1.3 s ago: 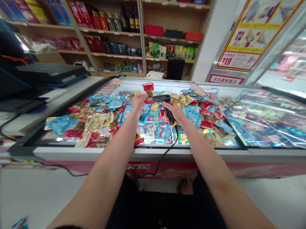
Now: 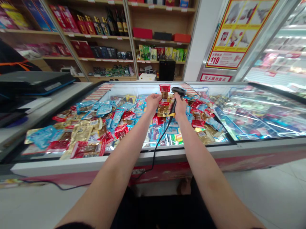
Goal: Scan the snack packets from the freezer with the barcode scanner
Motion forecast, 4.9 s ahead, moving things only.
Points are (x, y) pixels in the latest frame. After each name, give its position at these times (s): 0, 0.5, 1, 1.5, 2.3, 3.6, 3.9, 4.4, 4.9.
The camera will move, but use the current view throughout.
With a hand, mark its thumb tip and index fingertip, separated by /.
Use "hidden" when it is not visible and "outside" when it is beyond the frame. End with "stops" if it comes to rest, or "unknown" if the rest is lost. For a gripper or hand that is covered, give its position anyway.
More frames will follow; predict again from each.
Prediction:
black and yellow barcode scanner: (175, 101) (173, 101) (165, 104) (147, 109) (152, 106) (152, 107) (153, 107) (158, 105) (170, 101)
red snack packet: (164, 93) (163, 101) (156, 104) hidden hidden hidden hidden hidden hidden
blue snack packet: hidden hidden hidden (131, 105) (138, 104) (138, 104) (139, 103) (141, 101) (153, 97)
left hand: (162, 97)/(160, 97) (161, 102)/(161, 102) (129, 106)/(126, 103) (131, 111)/(126, 105) (135, 104)/(132, 102) (136, 103)/(132, 102) (137, 103)/(133, 102) (139, 101)/(136, 101) (152, 98)/(150, 97)
right hand: (175, 88)/(174, 97) (172, 90)/(172, 98) (160, 94)/(163, 101) (141, 103)/(143, 108) (147, 97)/(148, 105) (147, 96)/(148, 106) (147, 95)/(149, 106) (154, 94)/(153, 105) (166, 89)/(165, 98)

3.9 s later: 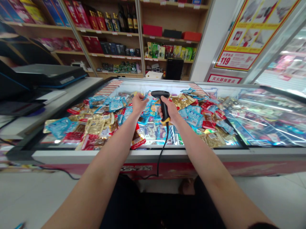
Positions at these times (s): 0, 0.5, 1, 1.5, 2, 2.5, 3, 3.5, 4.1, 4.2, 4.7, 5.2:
black and yellow barcode scanner: (164, 105) (169, 104) (182, 100) (181, 101) (186, 98) (190, 97) (187, 99) (175, 104) (158, 108) (159, 107) (161, 105) (166, 103)
blue snack packet: (149, 101) (151, 98) (163, 95) (162, 96) (164, 95) (170, 105) (176, 106) hidden hidden hidden hidden hidden
red snack packet: hidden hidden hidden hidden hidden hidden hidden (139, 111) (138, 110) (137, 110) (144, 99) (150, 99)
left hand: (147, 100)/(143, 99) (149, 99)/(146, 98) (162, 96)/(160, 95) (160, 97)/(157, 97) (164, 97)/(159, 96) (172, 107)/(165, 101) (178, 110)/(175, 101) (141, 106)/(140, 102) (136, 112)/(135, 107) (139, 110)/(134, 107) (144, 105)/(141, 101) (149, 101)/(147, 99)
right hand: (160, 93)/(160, 103) (166, 92)/(165, 102) (179, 88)/(177, 97) (177, 89)/(174, 99) (183, 86)/(181, 97) (188, 84)/(186, 94) (185, 86)/(183, 96) (171, 94)/(171, 102) (150, 99)/(154, 107) (151, 97)/(155, 106) (155, 95)/(157, 103) (162, 94)/(160, 101)

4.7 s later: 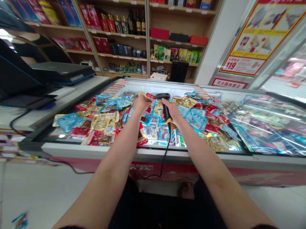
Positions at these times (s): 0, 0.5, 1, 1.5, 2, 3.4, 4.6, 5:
black and yellow barcode scanner: (165, 106) (170, 104) (170, 105) (169, 105) (170, 106) (176, 103) (163, 111) (165, 109)
red snack packet: (149, 100) (154, 99) (154, 100) (154, 100) (155, 100) (167, 105) hidden hidden
left hand: (148, 106)/(146, 101) (154, 102)/(151, 99) (154, 102)/(152, 100) (154, 102)/(152, 100) (154, 102)/(152, 99) (157, 104)/(159, 102) (139, 108)/(136, 104) (145, 99)/(141, 98)
right hand: (160, 96)/(161, 104) (166, 95)/(164, 102) (166, 94)/(164, 103) (165, 94)/(164, 103) (166, 94)/(165, 103) (173, 90)/(171, 100) (159, 102)/(158, 110) (160, 99)/(161, 108)

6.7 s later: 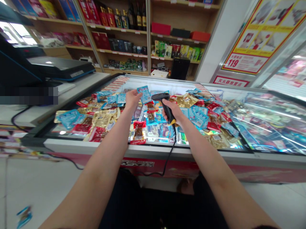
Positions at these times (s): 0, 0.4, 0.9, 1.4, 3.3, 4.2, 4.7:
black and yellow barcode scanner: (166, 107) (169, 106) (190, 99) (186, 102) (165, 106) stops
blue snack packet: (144, 95) (148, 96) (176, 93) (179, 100) stops
left hand: (142, 94)/(143, 93) (146, 95)/(145, 93) (172, 93)/(171, 91) (164, 102)/(163, 98) (147, 98)/(145, 97) stops
right hand: (160, 98)/(162, 107) (164, 95)/(165, 104) (188, 88)/(187, 96) (183, 90)/(183, 98) (160, 97)/(161, 104) stops

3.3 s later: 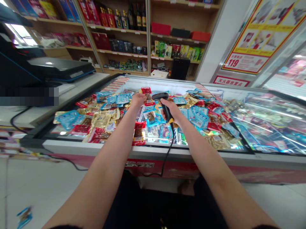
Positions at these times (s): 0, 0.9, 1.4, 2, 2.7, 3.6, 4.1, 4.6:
black and yellow barcode scanner: (165, 107) (165, 107) (165, 107) (176, 104) (197, 101) (171, 104) (167, 103) (168, 103)
red snack packet: (147, 96) (148, 95) (148, 95) (158, 96) (181, 99) hidden hidden hidden
blue snack packet with clear window: (151, 117) (151, 117) (151, 117) (151, 117) (151, 117) (151, 117) (151, 103) (146, 99)
left hand: (147, 98)/(145, 97) (147, 99)/(144, 96) (147, 99)/(145, 96) (159, 99)/(155, 96) (178, 99)/(179, 94) (155, 123)/(148, 112) (153, 107)/(150, 101) (147, 102)/(147, 99)
right hand: (159, 98)/(160, 105) (159, 97)/(161, 106) (159, 98)/(161, 107) (170, 95)/(171, 103) (196, 88)/(194, 97) (166, 96)/(167, 102) (161, 94)/(163, 101) (162, 94)/(165, 101)

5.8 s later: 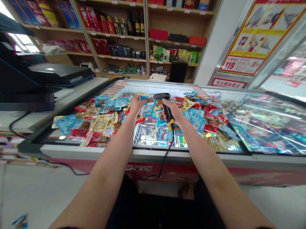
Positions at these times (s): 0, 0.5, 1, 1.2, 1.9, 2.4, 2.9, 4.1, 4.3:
black and yellow barcode scanner: (166, 107) (168, 107) (183, 103) (189, 102) (185, 103) (165, 107) (157, 110) (159, 109) (160, 109)
blue snack packet with clear window: (144, 99) (143, 99) (157, 95) (169, 95) (168, 101) hidden hidden hidden hidden
red snack packet with clear window: (140, 118) (140, 118) hidden hidden hidden (138, 118) (140, 117) (143, 101) (143, 101)
left hand: (145, 101)/(145, 99) (145, 100)/(145, 99) (156, 96)/(151, 96) (167, 98)/(163, 97) (163, 107)/(165, 105) (137, 113)/(142, 107) (139, 119)/(137, 112) (141, 106)/(139, 102) (141, 105)/(138, 102)
right hand: (160, 97)/(163, 106) (162, 97)/(164, 105) (180, 92)/(181, 100) (187, 91)/(187, 99) (182, 93)/(183, 101) (158, 99)/(162, 105) (150, 105)/(154, 110) (154, 98)/(157, 108) (154, 99)/(156, 108)

